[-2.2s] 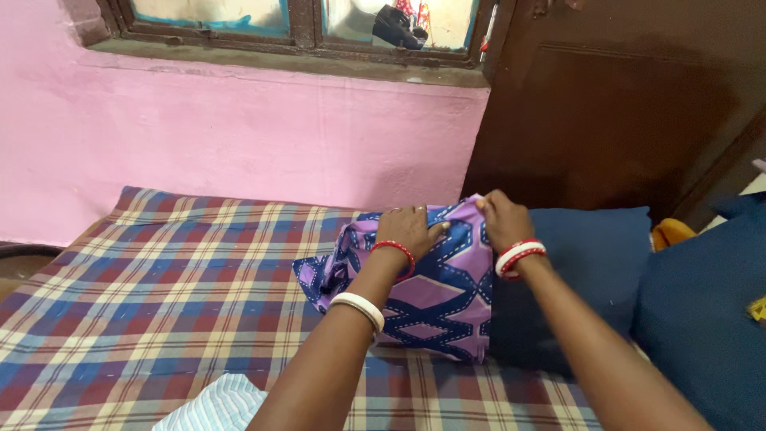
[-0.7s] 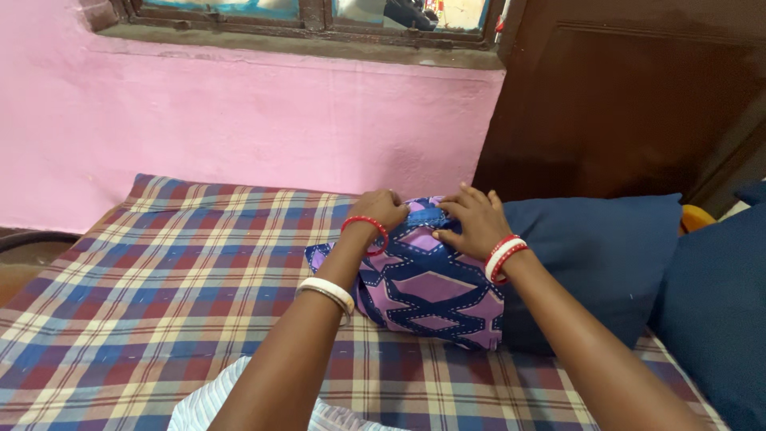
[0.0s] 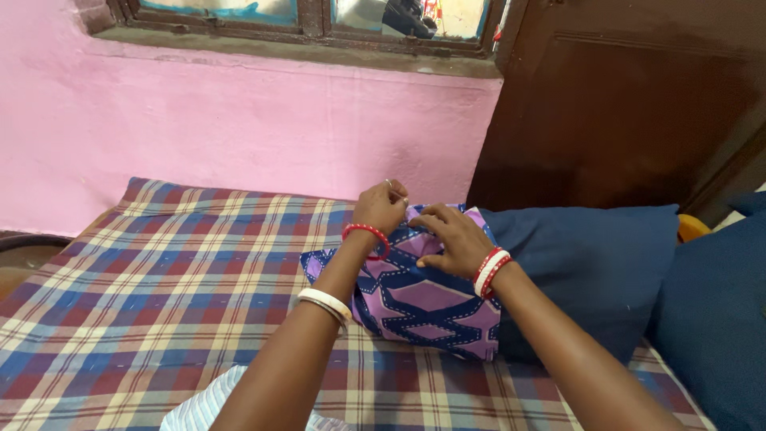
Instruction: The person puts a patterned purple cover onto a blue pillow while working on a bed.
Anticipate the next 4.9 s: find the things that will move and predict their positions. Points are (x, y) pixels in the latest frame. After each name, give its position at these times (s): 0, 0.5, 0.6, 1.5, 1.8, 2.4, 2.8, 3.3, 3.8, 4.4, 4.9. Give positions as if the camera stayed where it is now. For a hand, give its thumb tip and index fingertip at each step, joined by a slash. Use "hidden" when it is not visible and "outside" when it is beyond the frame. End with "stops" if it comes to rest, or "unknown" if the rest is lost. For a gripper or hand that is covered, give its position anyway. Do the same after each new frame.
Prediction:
purple patterned pillow cover: (419, 291) (419, 292) (419, 291) (416, 287) (410, 283) (416, 285) (419, 290) (427, 287) (423, 293) (436, 239) (410, 258)
dark blue pillow: (563, 281) (569, 283) (569, 283) (561, 279) (559, 281) (559, 277) (561, 279) (567, 278) (572, 283) (590, 290) (574, 304)
left hand: (405, 199)/(404, 194) (402, 210)/(400, 208) (402, 207)/(400, 200) (408, 216)/(407, 204) (381, 212)/(378, 207) (404, 198)/(396, 199) (430, 211)/(417, 202) (429, 217)/(427, 206) (443, 279)/(426, 216) (415, 209)/(426, 172) (426, 260)/(402, 222)
right hand: (419, 266)/(410, 224) (425, 249)/(421, 215) (426, 245)/(424, 216) (410, 261)/(415, 229) (414, 263)/(406, 226) (426, 256)/(421, 219) (430, 241)/(429, 213) (462, 216)/(471, 214) (483, 295)/(463, 217) (478, 240)/(482, 200) (433, 290)/(429, 225)

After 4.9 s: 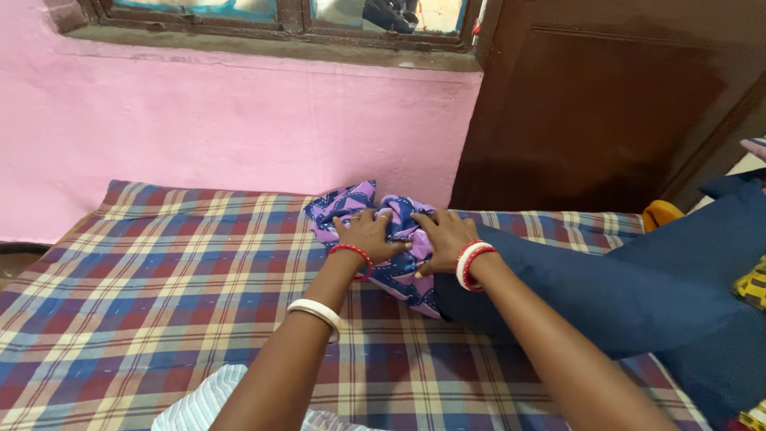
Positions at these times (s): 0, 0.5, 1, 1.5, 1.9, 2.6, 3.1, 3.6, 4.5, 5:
purple patterned pillow cover: (397, 249) (396, 248) (381, 223) (365, 230) (360, 240) (380, 251) (376, 256) (383, 262) (382, 266) (388, 259)
dark blue pillow: (557, 287) (561, 313) (503, 319) (474, 319) (475, 338) (496, 350) (485, 364) (494, 362) (489, 352) (495, 347)
left hand: (413, 251)/(389, 214) (389, 263)/(382, 210) (382, 274)/(366, 226) (392, 266)/(366, 237) (405, 254)/(405, 248) (430, 303)/(429, 313) (433, 297)/(432, 290) (432, 292)/(433, 265) (438, 284)/(437, 263) (419, 282)/(411, 256)
right hand: (420, 279)/(416, 216) (440, 268)/(445, 224) (400, 287)/(409, 235) (408, 268)/(407, 241) (430, 258)/(404, 227) (498, 287)/(467, 278) (471, 279)/(474, 278) (438, 257)/(435, 257) (456, 281)/(469, 261) (401, 256)/(419, 243)

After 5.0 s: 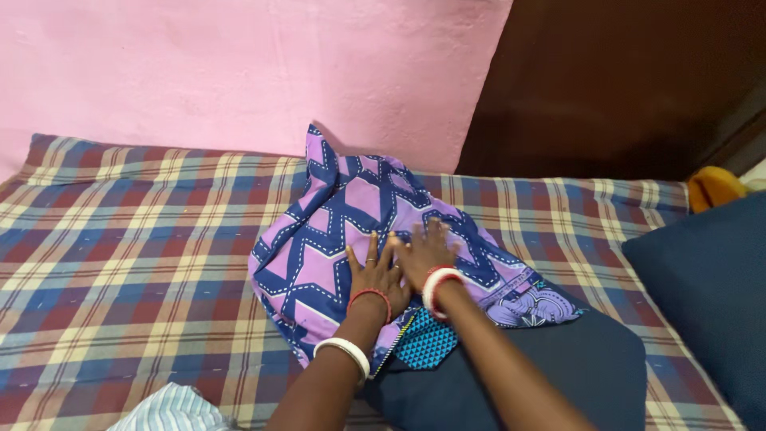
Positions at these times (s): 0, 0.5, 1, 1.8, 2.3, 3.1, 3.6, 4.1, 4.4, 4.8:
purple patterned pillow cover: (377, 249) (380, 257) (384, 262) (383, 264) (388, 269) (387, 273) (394, 275) (390, 278) (386, 279) (394, 284)
dark blue pillow: (509, 365) (496, 380) (503, 399) (503, 400) (511, 388) (524, 394) (521, 396) (522, 389) (522, 392) (521, 400)
left hand: (415, 281)/(407, 246) (421, 279)/(409, 246) (453, 297)/(425, 266) (473, 276)/(470, 276) (391, 252)/(382, 223) (431, 263)/(425, 235) (415, 269)/(403, 233) (402, 267)/(384, 234) (394, 271)/(380, 241) (403, 266)/(385, 233)
right hand: (394, 244)/(417, 225) (446, 246)/(461, 223) (464, 273)/(480, 248) (479, 255)/(487, 247) (420, 273)/(428, 246) (426, 276)/(432, 249) (424, 275)/(433, 246) (411, 235)/(445, 217) (389, 241)/(399, 213) (449, 255)/(467, 235)

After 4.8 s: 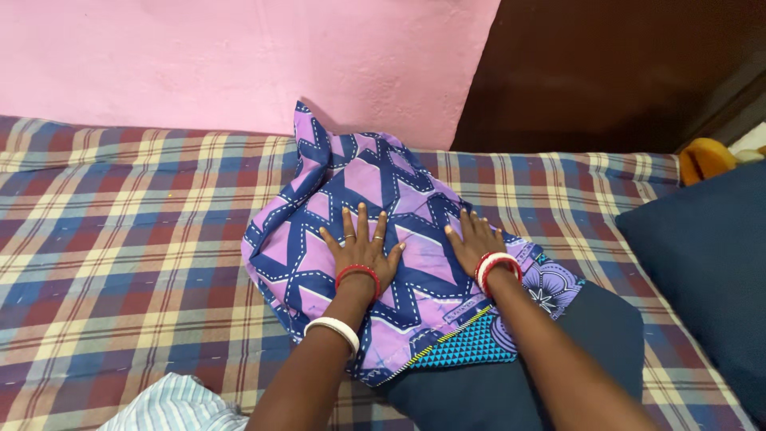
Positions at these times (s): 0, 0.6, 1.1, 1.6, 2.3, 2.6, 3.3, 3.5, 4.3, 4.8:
dark blue pillow: (521, 369) (529, 363) (518, 370) (523, 364) (536, 349) (529, 360) (522, 365) (527, 362) (530, 359) (534, 366)
left hand: (403, 242)/(383, 210) (416, 216)/(406, 189) (449, 250)/(414, 218) (385, 226)/(369, 198) (381, 235)/(364, 206) stops
right hand: (448, 230)/(465, 209) (443, 237)/(464, 215) (444, 237)/(463, 214) (442, 235)/(462, 212) (376, 206)/(383, 179) (442, 206)/(453, 195) (380, 227)/(382, 196) (404, 202)/(413, 177) (385, 212)/(388, 183) (419, 225)/(440, 201)

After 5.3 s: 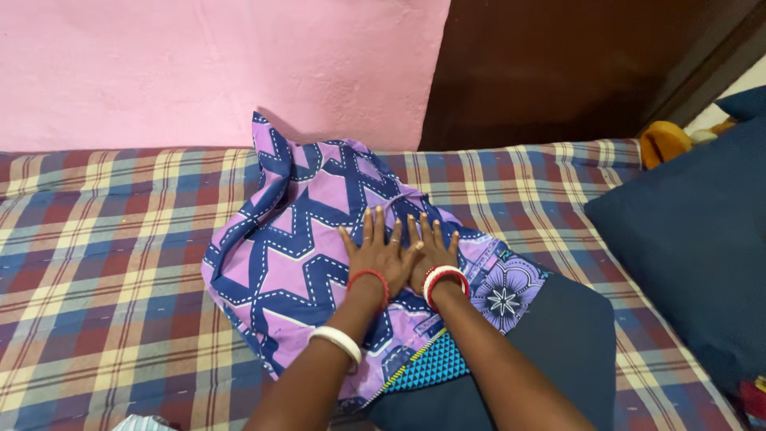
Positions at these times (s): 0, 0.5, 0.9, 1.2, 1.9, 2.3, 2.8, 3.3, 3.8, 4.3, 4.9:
purple patterned pillow cover: (354, 269) (357, 267) (356, 263) (360, 271) (366, 271) (361, 266) (363, 269) (370, 274) (382, 272) stops
dark blue pillow: (515, 362) (517, 356) (511, 361) (511, 364) (515, 364) (515, 359) (525, 347) (561, 331) (618, 282) (629, 281) (627, 280)
left hand: (418, 246)/(394, 220) (317, 229)/(287, 213) (410, 259)/(376, 229) (386, 227)/(376, 199) (372, 256)/(336, 225) (353, 256)/(333, 223) (371, 255)/(335, 225) (379, 235)/(309, 198) (377, 213)/(353, 152) (366, 176)/(352, 141) (337, 156)/(340, 144)
right hand: (399, 251)/(410, 215) (393, 242)/(411, 214) (394, 244)/(413, 213) (394, 244)/(412, 216) (388, 239)/(410, 211) (344, 246)/(372, 206) (395, 226)/(425, 195) (383, 218)/(407, 168) (392, 237)/(396, 170) (389, 204)/(396, 158) (387, 195)/(386, 165)

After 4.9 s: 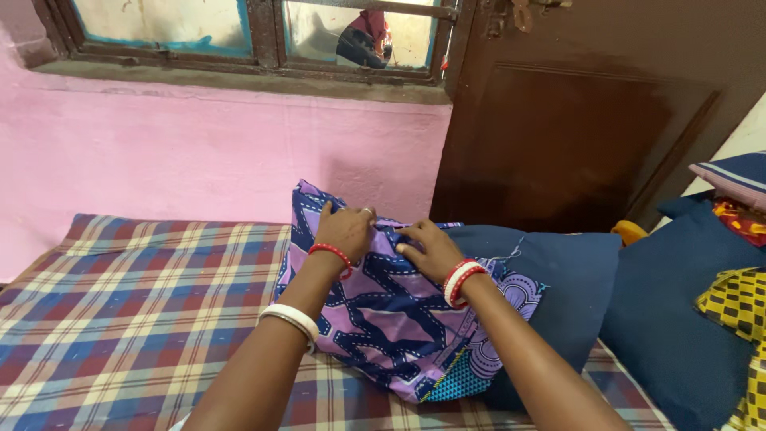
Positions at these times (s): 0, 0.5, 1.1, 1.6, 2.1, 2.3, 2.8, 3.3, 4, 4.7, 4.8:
purple patterned pillow cover: (395, 305) (397, 309) (408, 300) (407, 318) (413, 312) (409, 311) (402, 313) (406, 310) (412, 319) stops
dark blue pillow: (557, 311) (560, 307) (570, 318) (562, 299) (567, 298) (566, 300) (565, 303) (556, 292) stops
left hand: (369, 226)/(371, 220) (361, 243)/(360, 226) (373, 223)/(378, 207) (379, 225)/(370, 224) (339, 211)/(327, 214) (315, 204)/(308, 190) (336, 240)/(329, 237) (369, 278)/(366, 263) (366, 229)/(364, 223) (430, 228)/(430, 224) (402, 235)/(400, 227)
right hand: (399, 251)/(399, 234) (379, 271)/(390, 237) (437, 256)/(427, 215) (379, 253)/(387, 220) (380, 264)/(391, 236) (382, 262)/(394, 235) (383, 261)/(396, 235) (393, 252)/(406, 231) (387, 266)/(403, 238) (393, 269)/(404, 249) (394, 272)/(405, 252)

